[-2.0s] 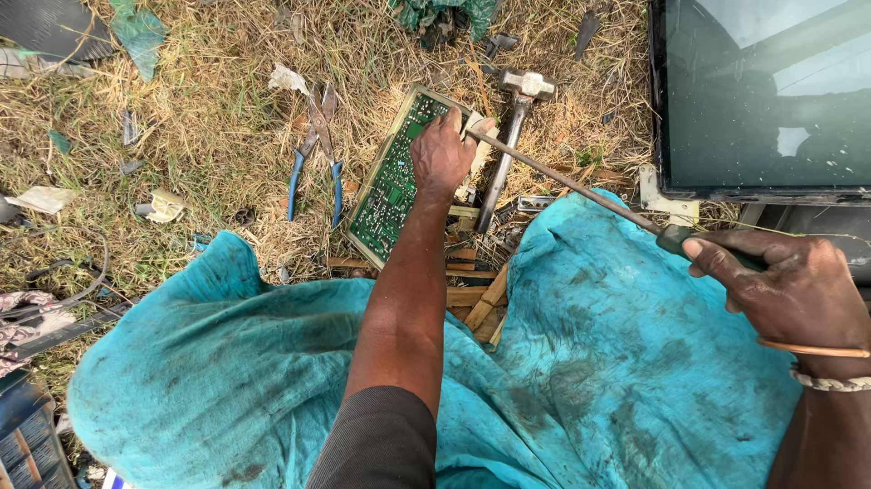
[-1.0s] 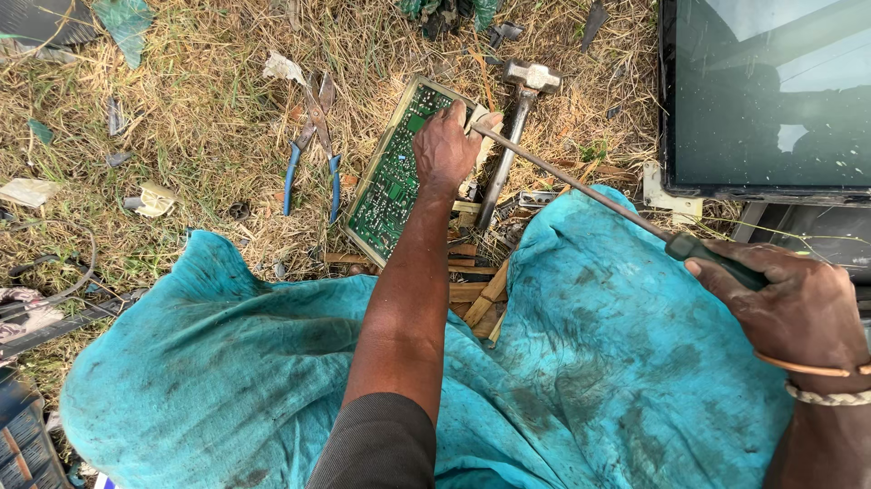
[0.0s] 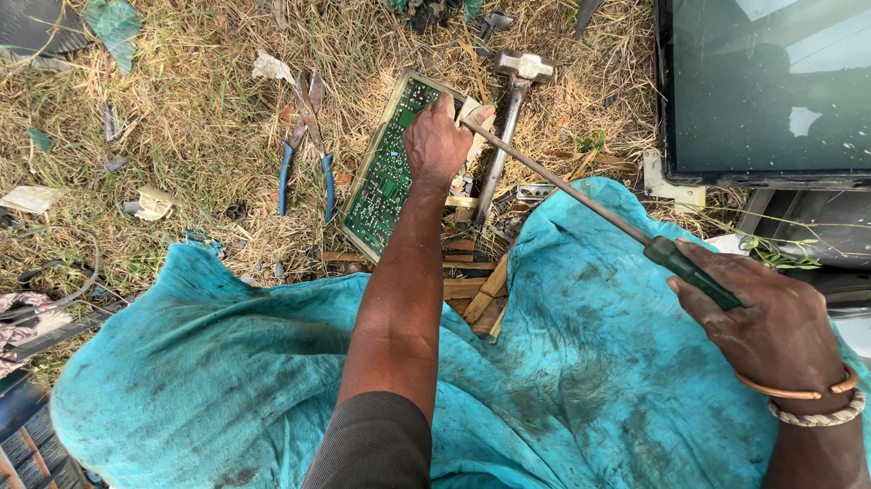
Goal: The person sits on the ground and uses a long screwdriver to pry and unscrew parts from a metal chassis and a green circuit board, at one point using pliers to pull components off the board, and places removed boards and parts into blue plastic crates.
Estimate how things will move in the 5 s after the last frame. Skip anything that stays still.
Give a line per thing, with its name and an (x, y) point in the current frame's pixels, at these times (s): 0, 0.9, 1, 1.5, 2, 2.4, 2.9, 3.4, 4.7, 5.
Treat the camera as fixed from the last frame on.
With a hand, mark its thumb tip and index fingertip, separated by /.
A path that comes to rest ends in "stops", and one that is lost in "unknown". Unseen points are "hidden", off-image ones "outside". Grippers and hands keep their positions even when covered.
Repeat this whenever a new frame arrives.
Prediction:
long screwdriver with green handle: (612, 217) (622, 211) (621, 211) (626, 208) (621, 218) (616, 222) (625, 214) (644, 201) (605, 219) (612, 225)
left hand: (489, 108)/(446, 100) (488, 104)/(442, 94) (484, 110)/(443, 99) (481, 114)/(446, 103) (481, 113)/(451, 97) (480, 114)/(450, 99) (488, 110)/(451, 103) (472, 132)/(458, 101) (470, 163)/(426, 120) (472, 169)/(429, 123)
right hand: (675, 290)/(685, 246) (676, 264)/(700, 232) (678, 265)/(699, 230) (690, 269)/(705, 234) (683, 287)/(699, 241) (679, 292)/(693, 249) (687, 271)/(705, 235) (711, 251)/(717, 223) (671, 270)/(659, 246) (677, 273)/(672, 250)

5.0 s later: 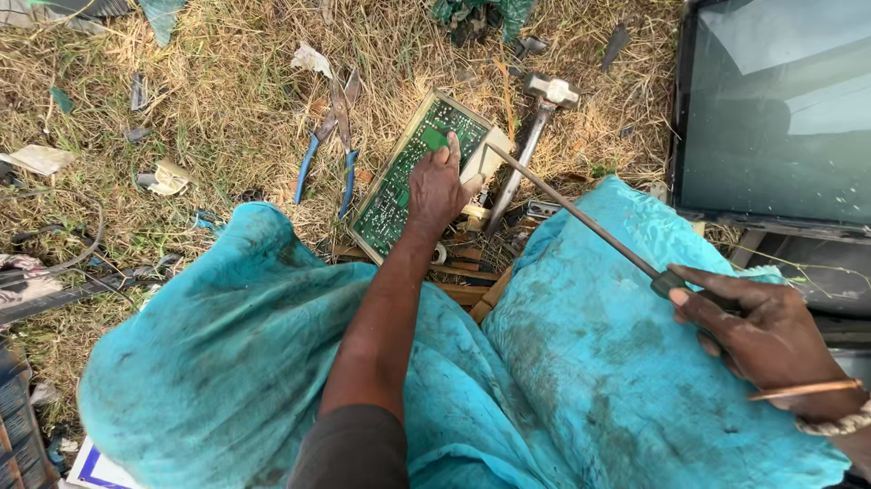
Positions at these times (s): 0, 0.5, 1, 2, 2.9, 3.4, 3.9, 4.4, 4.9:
long screwdriver with green handle: (619, 247) (636, 225) (628, 236) (630, 242) (647, 236) (639, 236) (635, 237) (642, 236) (650, 230)
left hand: (485, 180)/(448, 131) (484, 169)/(443, 120) (487, 166)/(446, 129) (485, 149)/(456, 127) (496, 162)/(466, 120) (494, 155)/(464, 110) (489, 147)/(467, 114) (491, 150)/(468, 118) (493, 153)/(472, 121)
right hand: (677, 298)/(673, 276) (699, 263)/(690, 250) (683, 294)/(688, 256) (686, 295)/(689, 265) (708, 332)/(693, 266) (699, 286)/(708, 263) (689, 291)/(701, 258) (693, 288)/(707, 253) (697, 280)/(708, 243)

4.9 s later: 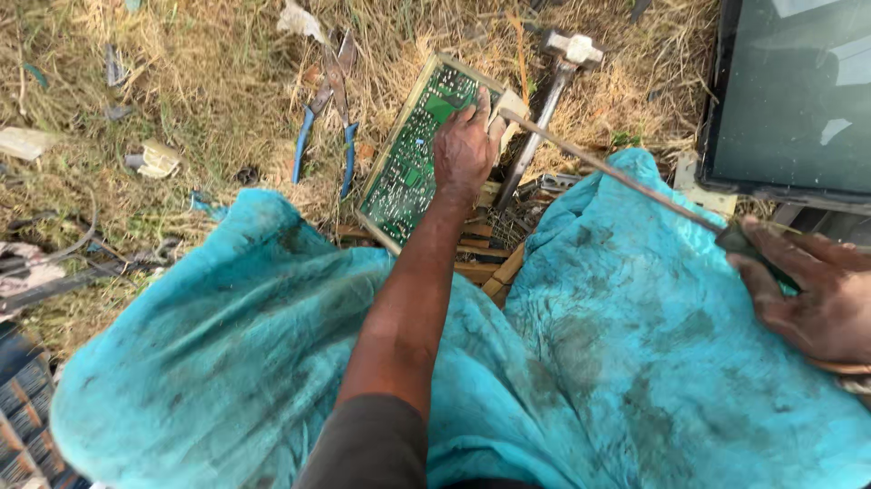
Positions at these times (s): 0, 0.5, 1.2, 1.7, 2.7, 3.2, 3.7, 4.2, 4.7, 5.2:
long screwdriver with green handle: (676, 208) (675, 199) (694, 184) (712, 176) (690, 176) (679, 195) (681, 208) (684, 209) stops
left hand: (504, 121)/(481, 86) (503, 114)/(479, 75) (507, 114)/(481, 96) (563, 84)/(579, 107) (478, 129)/(455, 101) (498, 106)/(480, 84) (501, 102)/(482, 87) (497, 107)/(487, 101) stops
right hand: (727, 263)/(742, 224) (738, 245)/(751, 256) (763, 229)/(795, 195) outside (639, 150)/(652, 144) (632, 155)/(640, 165) (641, 168)/(643, 178) (634, 166)/(641, 180) (635, 171)/(645, 183) (627, 165)/(647, 167)

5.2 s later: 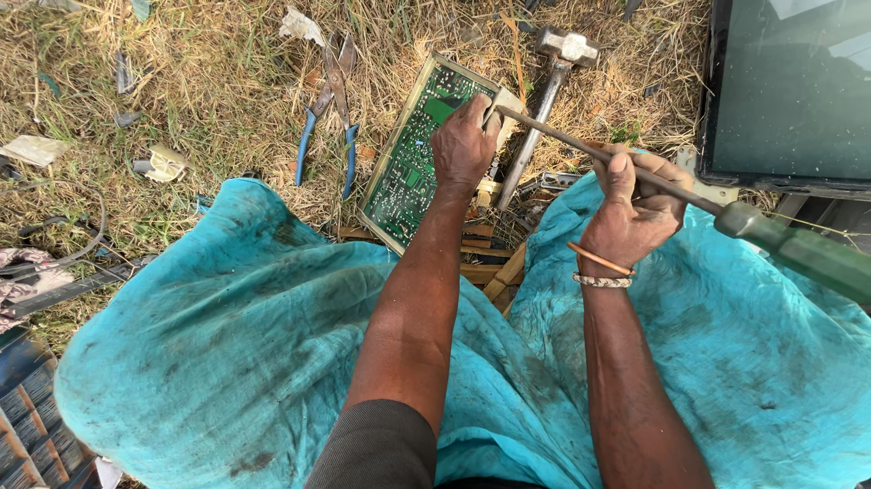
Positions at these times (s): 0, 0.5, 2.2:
long screwdriver with green handle: (689, 197) (692, 193) (556, 109)
left hand: (497, 114)/(485, 96) (494, 112)/(475, 95) outside
right hand: (624, 156)/(645, 158) (631, 159)/(637, 159) (617, 66)/(605, 78)

